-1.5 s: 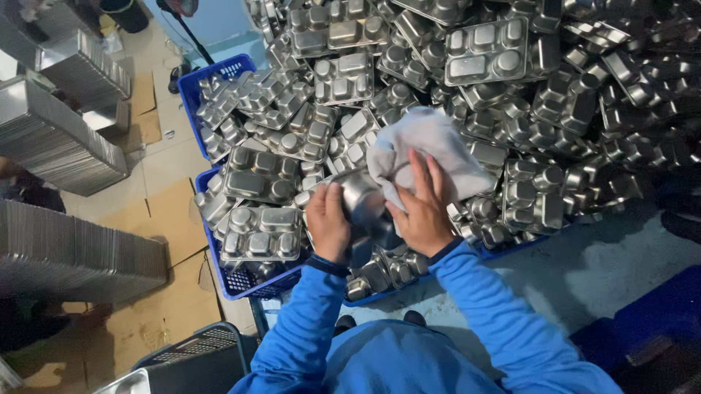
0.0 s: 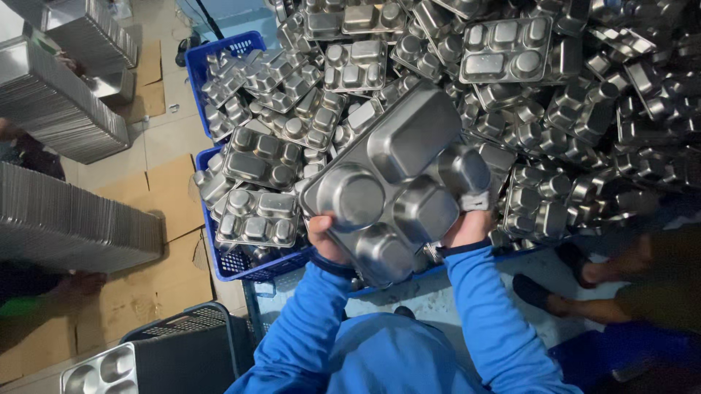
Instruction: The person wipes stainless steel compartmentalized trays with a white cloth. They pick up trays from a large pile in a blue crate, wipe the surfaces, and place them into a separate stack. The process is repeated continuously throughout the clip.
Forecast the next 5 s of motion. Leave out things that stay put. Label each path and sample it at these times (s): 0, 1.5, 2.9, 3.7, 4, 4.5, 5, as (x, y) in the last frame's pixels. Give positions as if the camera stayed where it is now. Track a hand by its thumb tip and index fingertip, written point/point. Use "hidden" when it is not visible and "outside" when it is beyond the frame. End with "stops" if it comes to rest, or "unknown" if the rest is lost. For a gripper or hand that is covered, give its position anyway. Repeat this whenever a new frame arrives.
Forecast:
white cloth: (473, 204) (437, 110) (343, 187) (350, 189) (373, 179) (300, 217) (371, 248)
steel compartment tray: (396, 184) (364, 191) (345, 193) (328, 183) (328, 173) (323, 147) (363, 179)
left hand: (324, 220)/(353, 186) (306, 266)/(359, 221) (278, 166)/(305, 157) (255, 175)/(279, 153) (243, 180)/(269, 154) (258, 177)/(267, 145) (226, 154)/(248, 140)
right hand: (481, 185)/(454, 175) (436, 166)/(419, 151) (347, 210)/(349, 177) (346, 215)/(340, 185) (350, 197)/(350, 174) (312, 208)/(311, 199) (367, 231)/(381, 197)

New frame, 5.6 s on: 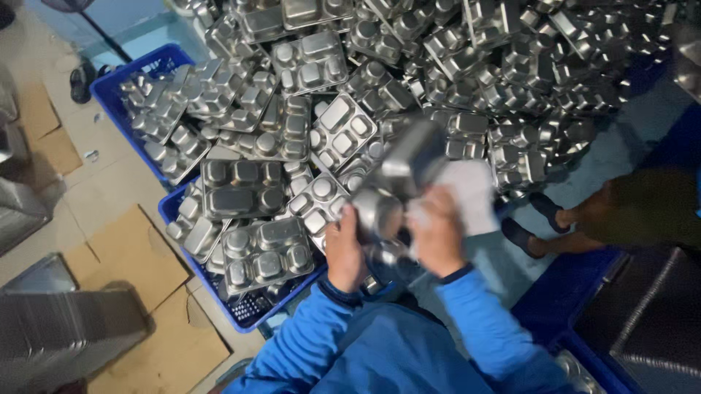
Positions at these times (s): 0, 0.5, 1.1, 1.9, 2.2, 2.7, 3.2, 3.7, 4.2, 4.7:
white cloth: (460, 197) (431, 176) (427, 214) outside outside outside (415, 297) (416, 255) (398, 217) (371, 236)
steel compartment tray: (396, 192) (373, 202) (353, 252) outside outside outside stops
left hand: (341, 207)/(358, 219) (319, 242)/(335, 242) (313, 331)/(305, 298) outside outside outside (414, 322)/(387, 302) (437, 269)/(410, 243) (376, 226)/(349, 219) (356, 190)/(324, 182)
right hand: (414, 219)/(413, 206) (429, 179)/(422, 161) (437, 228)/(427, 224) outside outside outside/(324, 384) (432, 286)/(411, 273) (432, 258)/(418, 253) (414, 211)/(403, 208) (380, 237)/(376, 237)

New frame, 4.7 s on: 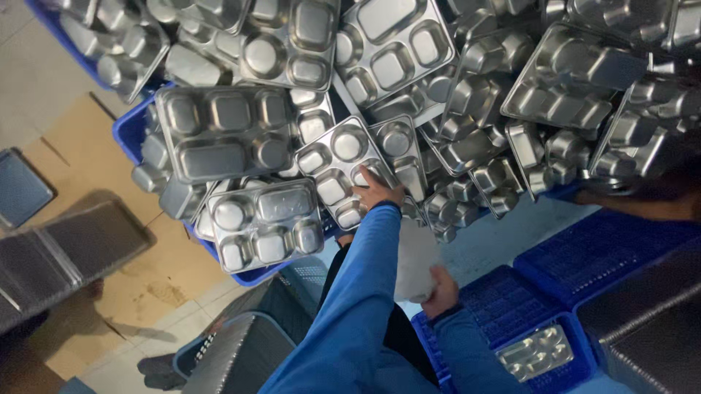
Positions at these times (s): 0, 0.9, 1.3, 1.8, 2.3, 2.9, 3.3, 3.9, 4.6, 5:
white cloth: (415, 260) (497, 201) (545, 199) (669, 236) outside outside outside outside (619, 387) (632, 322)
steel compartment tray: (346, 171) (377, 142) (442, 193) (491, 255) (557, 294) (449, 335) (430, 328) (433, 344) (483, 304) (512, 256)
left hand: (404, 184)/(356, 162) (435, 204)/(399, 168) (519, 300)/(504, 270) (501, 308)/(481, 308) outside outside outside outside outside outside
right hand: (428, 267)/(421, 261) (544, 208)/(529, 170) (550, 205)/(536, 189) outside/(677, 217) outside outside outside outside outside (544, 376)/(600, 321)

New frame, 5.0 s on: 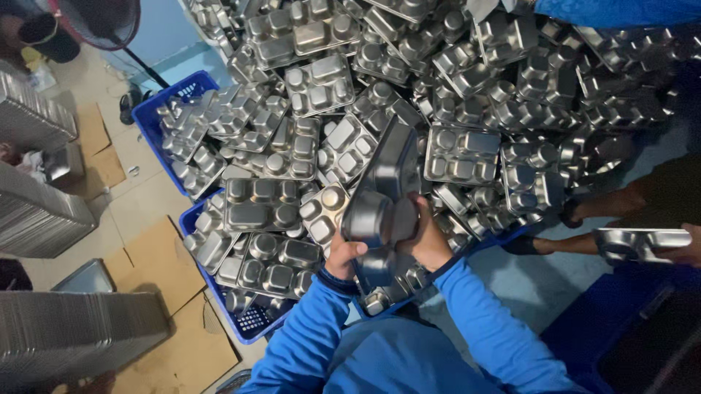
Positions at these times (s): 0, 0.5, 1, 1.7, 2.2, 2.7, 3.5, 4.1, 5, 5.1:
white cloth: (421, 195) (491, 173) (469, 231) (466, 199) (496, 206) (362, 269) (436, 225) (455, 170) (391, 223) (372, 242)
steel compartment tray: (383, 197) (395, 206) (378, 216) (425, 208) (396, 225) (355, 161) (414, 158) (389, 191) (388, 200) (394, 197)
left hand: (359, 250)/(371, 208) (326, 239)/(348, 194) (294, 233)/(333, 193) (378, 296)/(420, 219) (300, 223)/(342, 192) (298, 179)/(321, 158) (356, 207)/(357, 181) (354, 206)/(361, 175) (358, 204)/(366, 182) (354, 205)/(366, 184)
right hand: (397, 244)/(410, 200) (460, 211)/(499, 171) (474, 191)/(464, 183) (457, 198)/(483, 177) (487, 156)/(475, 155) (373, 220)/(378, 209) (449, 196)/(451, 189) (396, 222)/(400, 172) (361, 246)/(357, 213) (367, 239)/(359, 216)

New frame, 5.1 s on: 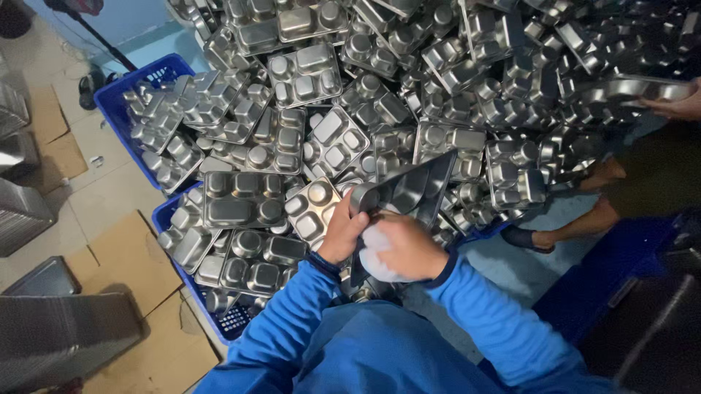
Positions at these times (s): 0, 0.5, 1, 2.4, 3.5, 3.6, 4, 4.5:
white cloth: (381, 252) (450, 189) (384, 254) (470, 193) (449, 207) (474, 189) (527, 158) (409, 235)
steel compartment tray: (403, 206) (410, 192) (427, 163) (411, 221) (395, 216) (402, 214) (401, 226) (348, 265)
left hand: (364, 216)/(371, 190) (345, 187)/(365, 176) (362, 207)/(376, 167) (355, 226)/(376, 193) (350, 236)/(370, 189) (351, 232)/(366, 189) (342, 250)/(349, 215) (273, 297)/(262, 273)
right hand: (376, 249)/(367, 225) (426, 222)/(425, 201) (404, 228)/(392, 211) (479, 182)/(476, 165) (465, 191)/(456, 180) (496, 176)/(486, 167) (532, 167)/(522, 133) (396, 230)/(394, 214)

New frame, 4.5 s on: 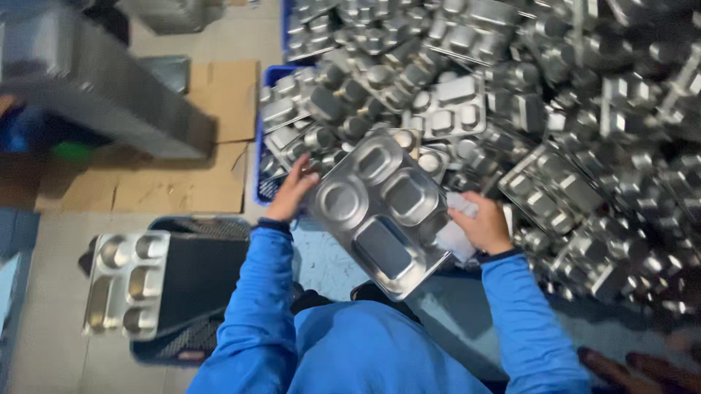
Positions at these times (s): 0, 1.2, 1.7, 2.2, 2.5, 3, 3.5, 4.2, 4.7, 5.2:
white cloth: (458, 227) (258, 288) (331, 252) (409, 252) (411, 198) (438, 197) (410, 192) (433, 149) (485, 168) (507, 158)
steel compartment tray: (381, 213) (139, 272) (145, 277) (145, 277) (145, 277) hidden hidden hidden hidden hidden
steel compartment tray: (401, 148) (401, 148) (401, 148) (401, 148) (401, 148) (401, 148) (402, 147) (448, 115) (473, 121) (498, 154)
left hand: (315, 182)/(318, 160) (163, 313)/(141, 314) (312, 246)/(319, 228) (393, 224)/(402, 220) (408, 199)/(409, 191) (417, 183)/(419, 161) (424, 142)/(427, 112) (450, 123)/(458, 87) (460, 159)/(501, 99) (498, 157)/(523, 136)
right hand: (450, 213)/(460, 200) (250, 267)/(252, 260) (350, 251)/(343, 226) (444, 242)/(426, 233) (453, 239)/(434, 236) (444, 209)/(444, 198) (409, 194)/(408, 193) (456, 156)/(449, 148) (494, 155)/(489, 146) (481, 206)/(506, 173)

